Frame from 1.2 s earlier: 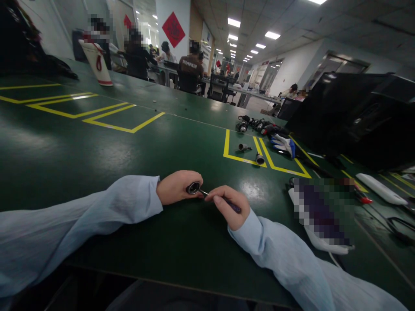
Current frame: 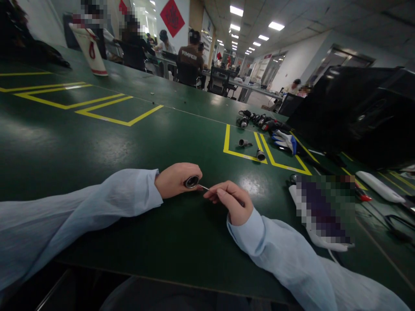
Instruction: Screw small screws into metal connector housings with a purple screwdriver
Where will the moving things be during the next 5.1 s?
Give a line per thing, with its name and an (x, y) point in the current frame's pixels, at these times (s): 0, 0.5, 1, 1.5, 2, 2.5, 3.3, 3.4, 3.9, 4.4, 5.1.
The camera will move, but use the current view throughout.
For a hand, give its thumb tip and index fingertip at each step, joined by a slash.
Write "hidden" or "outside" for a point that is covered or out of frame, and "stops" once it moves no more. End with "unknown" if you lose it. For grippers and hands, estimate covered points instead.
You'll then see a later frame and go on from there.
right hand: (218, 190)/(210, 195) (220, 187)/(214, 190) (220, 183)/(215, 187) (220, 184)/(215, 188) (217, 187)/(212, 192) stops

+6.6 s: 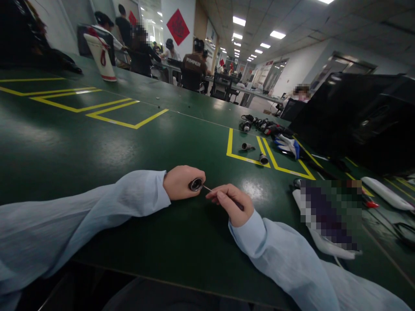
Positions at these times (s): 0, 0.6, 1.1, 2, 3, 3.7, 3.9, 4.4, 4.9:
purple screwdriver: (224, 198) (224, 191) (223, 194) (226, 192) (224, 178) (217, 174) (206, 167) (224, 154) (269, 149)
round metal connector housing: (196, 184) (196, 182) (196, 181) (192, 172) (182, 151) (191, 162) (192, 167) (183, 150) (166, 133)
left hand: (199, 188)/(199, 188) (203, 186)/(201, 187) (204, 186)/(200, 185) (207, 180)/(201, 175) (198, 156)/(189, 151) (199, 172)/(200, 160) (201, 176)/(204, 166) (192, 158)/(191, 147) (175, 138)/(174, 131)
right hand: (219, 192)/(209, 196) (224, 186)/(218, 190) (221, 188)/(215, 192) (218, 194)/(214, 191) (230, 178)/(227, 178) (213, 180)/(205, 180) (203, 172)/(194, 172) (220, 157)/(214, 155) (259, 156)/(262, 149)

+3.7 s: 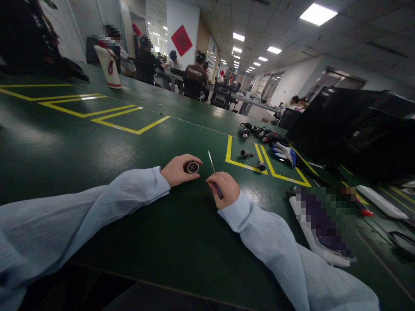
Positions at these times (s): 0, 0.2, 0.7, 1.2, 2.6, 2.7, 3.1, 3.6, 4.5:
purple screwdriver: (216, 179) (206, 171) (223, 160) (265, 157) (263, 159) (264, 160) (262, 161) (255, 167) (228, 182)
round metal connector housing: (192, 167) (193, 172) (185, 156) (169, 139) (205, 152) (221, 156) (235, 157) stops
round metal connector housing: (261, 166) (261, 166) (261, 166) hidden (258, 160) (258, 160) (259, 160) (251, 170) (216, 190)
left hand: (200, 177)/(201, 165) (201, 180)/(204, 171) (193, 164)/(192, 153) (177, 144)/(176, 137) (208, 153)/(211, 150) (223, 157)/(225, 154) (237, 160)/(239, 151) (231, 223)/(235, 227) (206, 195)/(219, 190)
right hand: (212, 184)/(205, 184) (204, 177)/(195, 176) (219, 163)/(214, 161) (256, 163)/(259, 156) (250, 159)/(255, 157) (251, 159)/(256, 157) (252, 159)/(256, 157) (243, 171)/(248, 165) (214, 196)/(221, 181)

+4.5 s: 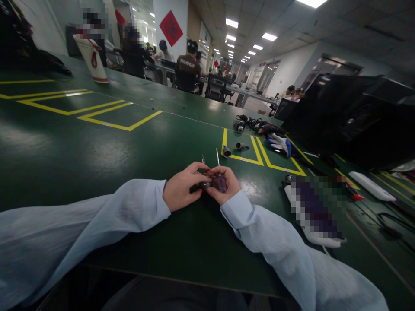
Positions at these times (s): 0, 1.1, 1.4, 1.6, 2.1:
purple screwdriver: (220, 175) (235, 188) stops
round metal connector housing: (206, 182) (205, 173) (205, 175) (208, 181) (206, 176)
left hand: (199, 188)/(212, 183) (206, 179)/(208, 164) (204, 182)/(211, 169) (200, 186)/(216, 187) (202, 181)/(212, 171)
right hand: (207, 189)/(213, 174) (225, 177)/(225, 193) (226, 179)/(227, 196) stops

